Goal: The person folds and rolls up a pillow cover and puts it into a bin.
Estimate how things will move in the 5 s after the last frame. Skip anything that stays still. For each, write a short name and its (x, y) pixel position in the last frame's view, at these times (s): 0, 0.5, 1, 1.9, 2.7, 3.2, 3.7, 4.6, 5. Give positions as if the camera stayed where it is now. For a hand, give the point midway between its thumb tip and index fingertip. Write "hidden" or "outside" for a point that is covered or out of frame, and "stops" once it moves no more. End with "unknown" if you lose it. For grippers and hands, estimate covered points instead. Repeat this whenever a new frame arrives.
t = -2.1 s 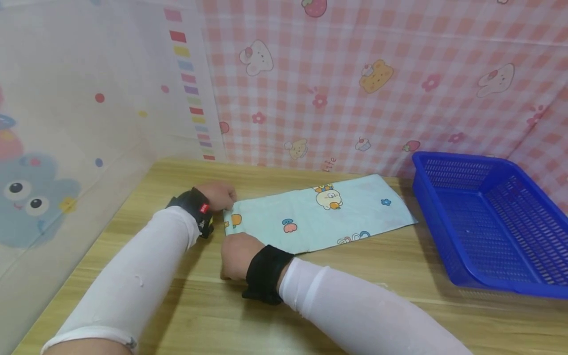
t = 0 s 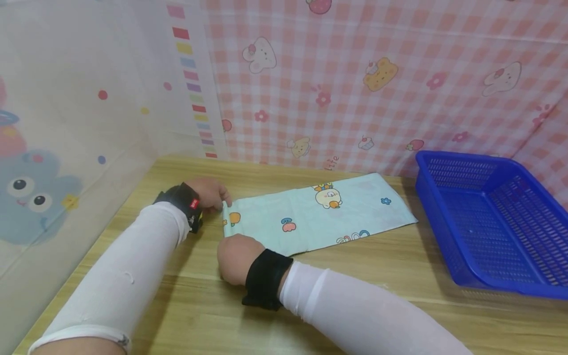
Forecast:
right hand: (231, 262) (230, 262) (228, 263) (230, 261) (234, 259) (243, 258) (239, 257) (240, 260) (245, 258)

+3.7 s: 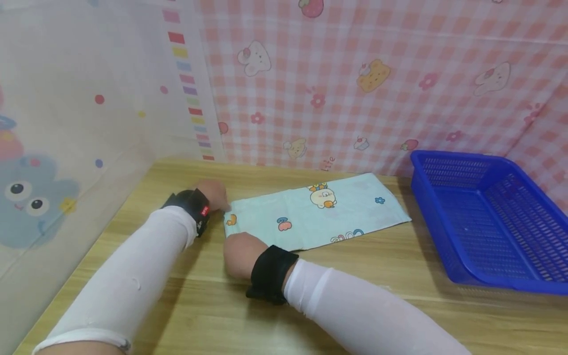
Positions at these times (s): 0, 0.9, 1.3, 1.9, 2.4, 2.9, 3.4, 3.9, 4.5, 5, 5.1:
left hand: (225, 207) (231, 207) (229, 209) (229, 209) (229, 208) (229, 208) (231, 207) (238, 206) (238, 208) stops
right hand: (236, 257) (237, 261) (242, 258) (245, 260) (243, 259) (244, 258) (241, 265) (244, 262) (250, 260) stops

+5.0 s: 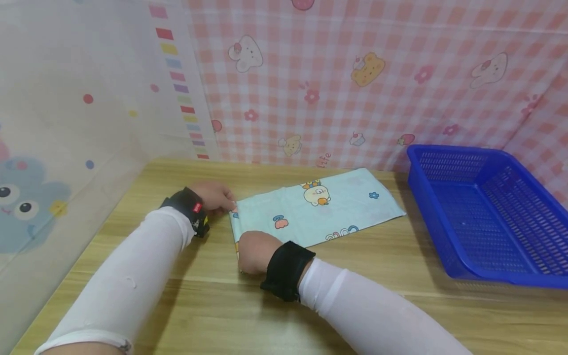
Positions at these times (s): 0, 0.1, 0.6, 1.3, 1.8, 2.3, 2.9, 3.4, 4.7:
right hand: (249, 260) (248, 259) (242, 264) (245, 263) (249, 259) (257, 255) (251, 260) (256, 259) (262, 255)

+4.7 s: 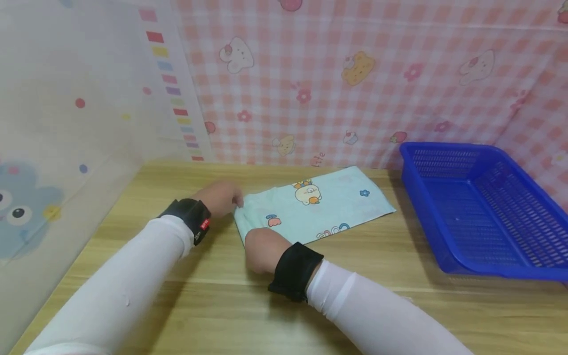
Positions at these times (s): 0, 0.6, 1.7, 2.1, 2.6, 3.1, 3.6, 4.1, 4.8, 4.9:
right hand: (256, 254) (256, 251) (262, 248) (262, 246) (254, 248) (259, 247) (263, 245) stops

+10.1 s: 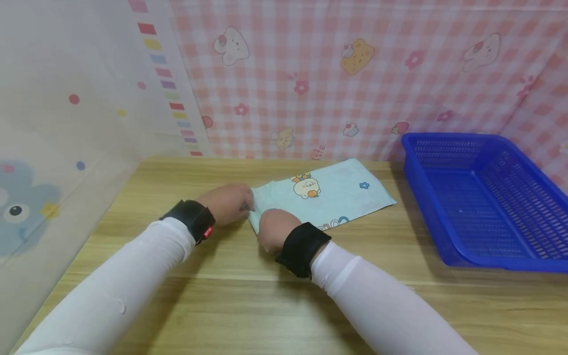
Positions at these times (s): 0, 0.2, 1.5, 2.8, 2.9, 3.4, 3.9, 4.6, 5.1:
left hand: (250, 211) (253, 208) (255, 210) (256, 213) (256, 213) (259, 213) (257, 211) (261, 207) (263, 207)
right hand: (267, 236) (267, 234) (266, 235) (271, 231) (269, 235) (269, 235) (273, 234) (277, 235) (280, 238)

